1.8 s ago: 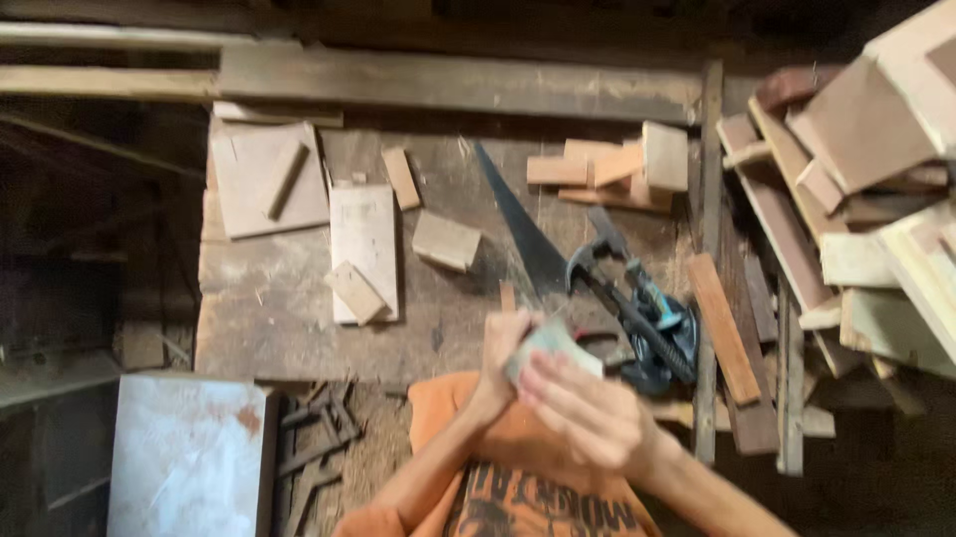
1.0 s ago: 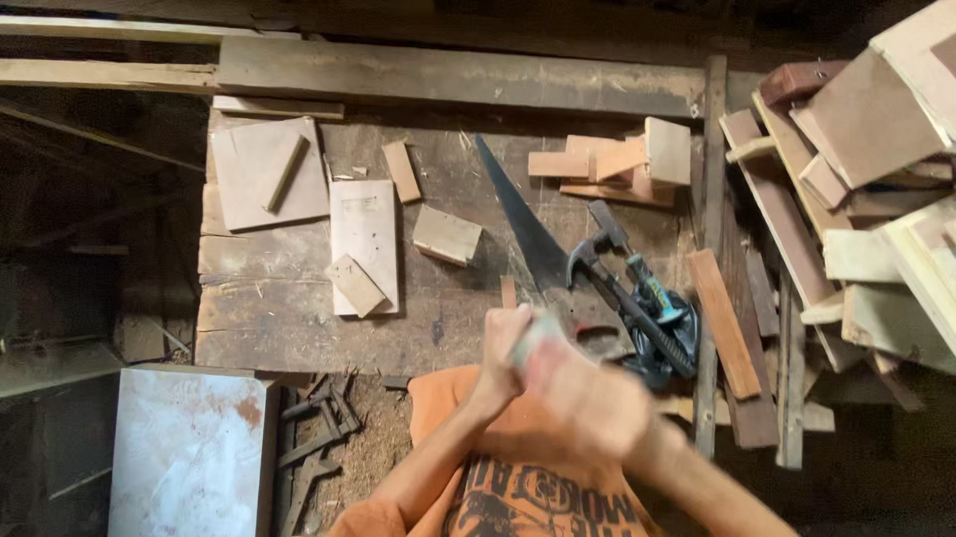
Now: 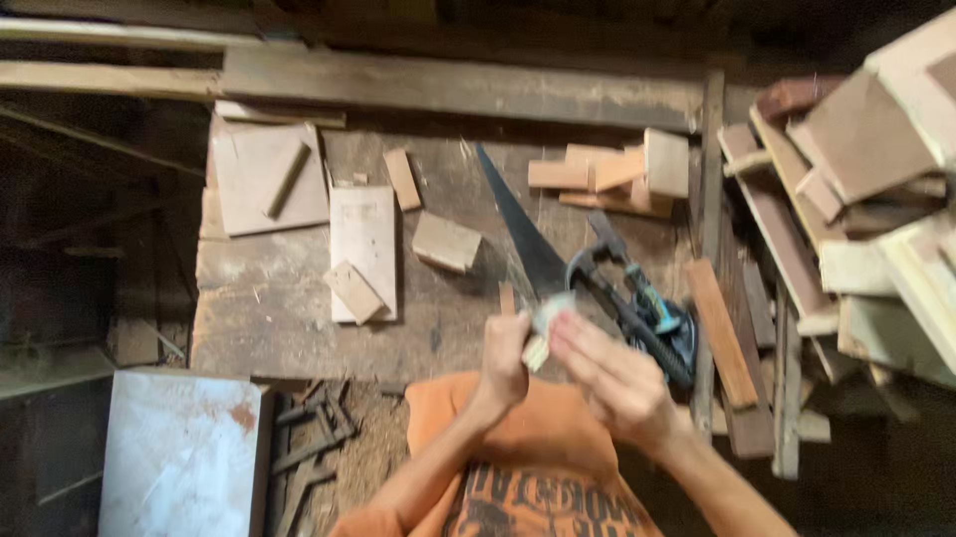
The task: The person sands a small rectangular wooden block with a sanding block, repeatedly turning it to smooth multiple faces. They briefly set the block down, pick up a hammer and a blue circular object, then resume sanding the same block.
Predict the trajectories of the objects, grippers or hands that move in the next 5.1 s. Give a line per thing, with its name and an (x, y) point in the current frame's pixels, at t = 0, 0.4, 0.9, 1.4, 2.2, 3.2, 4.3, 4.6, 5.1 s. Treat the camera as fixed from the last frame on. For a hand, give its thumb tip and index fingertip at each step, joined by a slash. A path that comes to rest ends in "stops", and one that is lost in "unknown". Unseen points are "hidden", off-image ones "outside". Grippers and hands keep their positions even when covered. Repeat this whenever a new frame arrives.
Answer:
small rectangular wooden block: (533, 354) hidden hidden hidden hidden hidden (503, 325) (507, 329) (516, 340)
piece of sandpaper with pale backing: (554, 321) (543, 337) (532, 332) (542, 353) (533, 346) (553, 325) (586, 355) (595, 331) (559, 333)
left hand: (542, 336)/(534, 334) (543, 337)/(536, 329) (546, 345)/(535, 318) (545, 340)/(530, 330) (540, 328)/(532, 332) (542, 325)/(534, 321) (460, 267)/(534, 315) (468, 272)/(541, 313) (503, 301)/(539, 340)
right hand: (578, 385)/(562, 364) (563, 376)/(545, 361) (553, 391)/(530, 371) (548, 390)/(529, 372) (557, 390)/(539, 372) (559, 395)/(541, 385) (599, 350)/(615, 319) (607, 362)/(604, 337) (567, 376)/(535, 355)

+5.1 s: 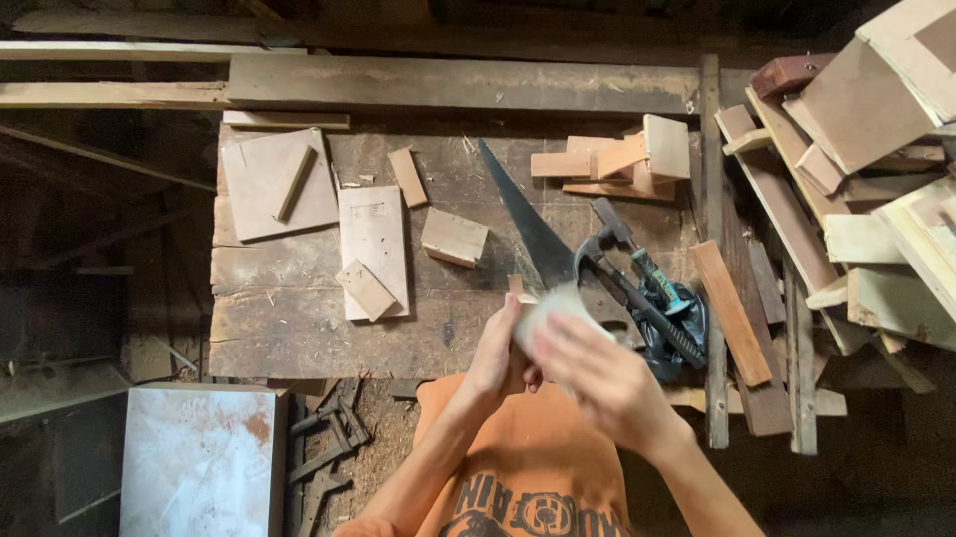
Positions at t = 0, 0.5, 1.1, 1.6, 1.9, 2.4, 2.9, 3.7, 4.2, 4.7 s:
small rectangular wooden block: (518, 334) (520, 352) (518, 354) (522, 334) (505, 329) (526, 348) (533, 356) hidden hidden hidden
piece of sandpaper with pale backing: (560, 324) (571, 313) (620, 258) (559, 347) (632, 272) (556, 336) (560, 326) (550, 351) (554, 317) (544, 318)
left hand: (504, 296)/(541, 334) (503, 303)/(537, 323) (507, 302)/(539, 335) (506, 293)/(540, 313) (485, 275)/(517, 301) (523, 301)/(532, 303) (522, 322)/(537, 322) (507, 293)/(538, 334) (513, 291)/(533, 328) (507, 301)/(526, 325)
right hand: (570, 366)/(537, 347) (558, 371)/(533, 345) (614, 289)/(601, 264) (567, 390)/(529, 379) (651, 304)/(633, 281) (549, 361)/(544, 337) (553, 346)/(559, 329) (554, 383)/(522, 351) (569, 366)/(547, 339) (563, 365)/(542, 333)

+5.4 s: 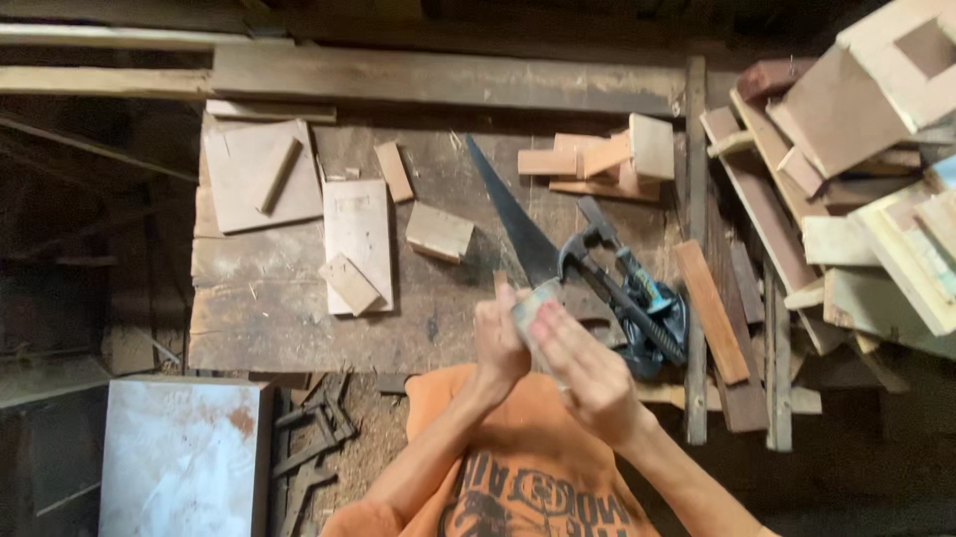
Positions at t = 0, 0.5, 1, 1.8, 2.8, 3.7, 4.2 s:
piece of sandpaper with pale backing: (539, 315) (548, 325) (554, 318) (554, 325) (547, 311) (543, 316) (551, 347)
right hand: (573, 366)/(542, 333) (567, 356)/(546, 326) (569, 367)/(546, 333) (563, 354)/(543, 325) (556, 357)/(532, 335) (554, 363)/(530, 335) (550, 365)/(521, 343)

